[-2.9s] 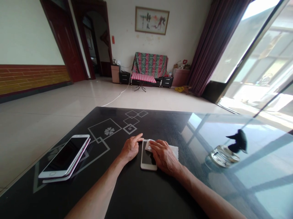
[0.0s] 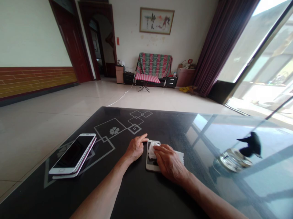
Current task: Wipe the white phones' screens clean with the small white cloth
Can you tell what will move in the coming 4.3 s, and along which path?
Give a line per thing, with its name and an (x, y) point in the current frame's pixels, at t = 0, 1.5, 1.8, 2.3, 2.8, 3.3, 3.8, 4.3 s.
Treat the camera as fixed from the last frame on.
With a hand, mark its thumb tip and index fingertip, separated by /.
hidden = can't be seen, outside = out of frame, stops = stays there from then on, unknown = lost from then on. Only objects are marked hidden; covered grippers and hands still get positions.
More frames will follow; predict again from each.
small white cloth: (165, 155) hidden (170, 166) (165, 169) (165, 167) (165, 170) (165, 171) (171, 171)

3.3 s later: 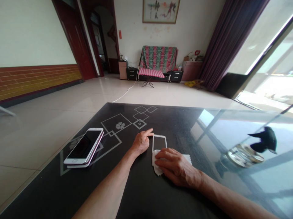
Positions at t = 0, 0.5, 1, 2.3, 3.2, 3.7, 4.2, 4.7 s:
small white cloth: (172, 163) (171, 164) (177, 164) (171, 163) (176, 161) (170, 159) (179, 156) (168, 159)
right hand: (163, 167)/(155, 165) (165, 166)/(157, 167) (171, 166)/(165, 167) (164, 165)/(156, 165) (168, 159)/(162, 160) (163, 163)/(155, 161) (168, 154)/(164, 154) (162, 165)/(154, 161)

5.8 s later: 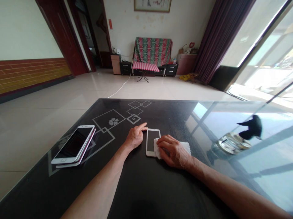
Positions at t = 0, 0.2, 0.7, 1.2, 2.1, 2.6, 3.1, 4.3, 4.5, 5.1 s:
small white cloth: (172, 150) (173, 148) (169, 148) (159, 147) (160, 144) (166, 138) stops
right hand: (160, 148)/(157, 149) (161, 147)/(157, 147) (160, 150)/(154, 149) (154, 155)/(144, 146) (154, 151)/(145, 142) (157, 142)/(152, 134) (156, 141)/(152, 133) (155, 141)/(148, 137) (155, 140)/(149, 137) (157, 136)/(151, 134)

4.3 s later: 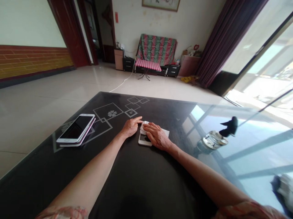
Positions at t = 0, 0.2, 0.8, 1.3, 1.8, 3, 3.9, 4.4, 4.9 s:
right hand: (147, 132)/(142, 128) (148, 131)/(143, 128) (150, 128)/(145, 126) (148, 128)/(143, 127) (152, 128)/(147, 127) (152, 128)/(148, 128) (155, 127)/(152, 130) (148, 130)/(145, 131) (148, 129)/(145, 130)

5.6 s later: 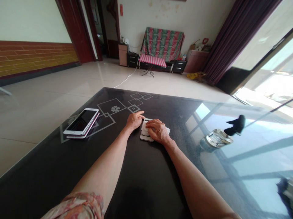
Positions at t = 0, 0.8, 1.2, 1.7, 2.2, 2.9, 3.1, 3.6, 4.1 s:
small white cloth: (155, 130) (155, 130) (161, 130) (154, 131) (160, 129) (161, 129) (160, 129) (153, 138) (153, 138)
right hand: (150, 128)/(145, 129) (150, 128)/(145, 129) (156, 125)/(153, 127) (150, 129)/(145, 130) (156, 125)/(152, 127) (156, 125)/(152, 126) (155, 125)/(150, 126) (147, 138)/(141, 137) (146, 138)/(141, 136)

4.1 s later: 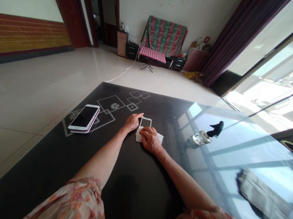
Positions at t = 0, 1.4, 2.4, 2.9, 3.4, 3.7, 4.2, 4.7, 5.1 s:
small white cloth: (149, 136) (154, 126) (152, 130) (151, 130) (156, 132) (156, 128) (155, 130) (156, 128) (152, 130)
right hand: (143, 135)/(139, 133) (148, 125)/(144, 123) (146, 127)/(142, 126) (144, 130)/(141, 128) (149, 128)/(148, 130) (150, 124)/(148, 124) (148, 128)/(146, 128) (150, 124)/(148, 125) (145, 128)/(142, 127)

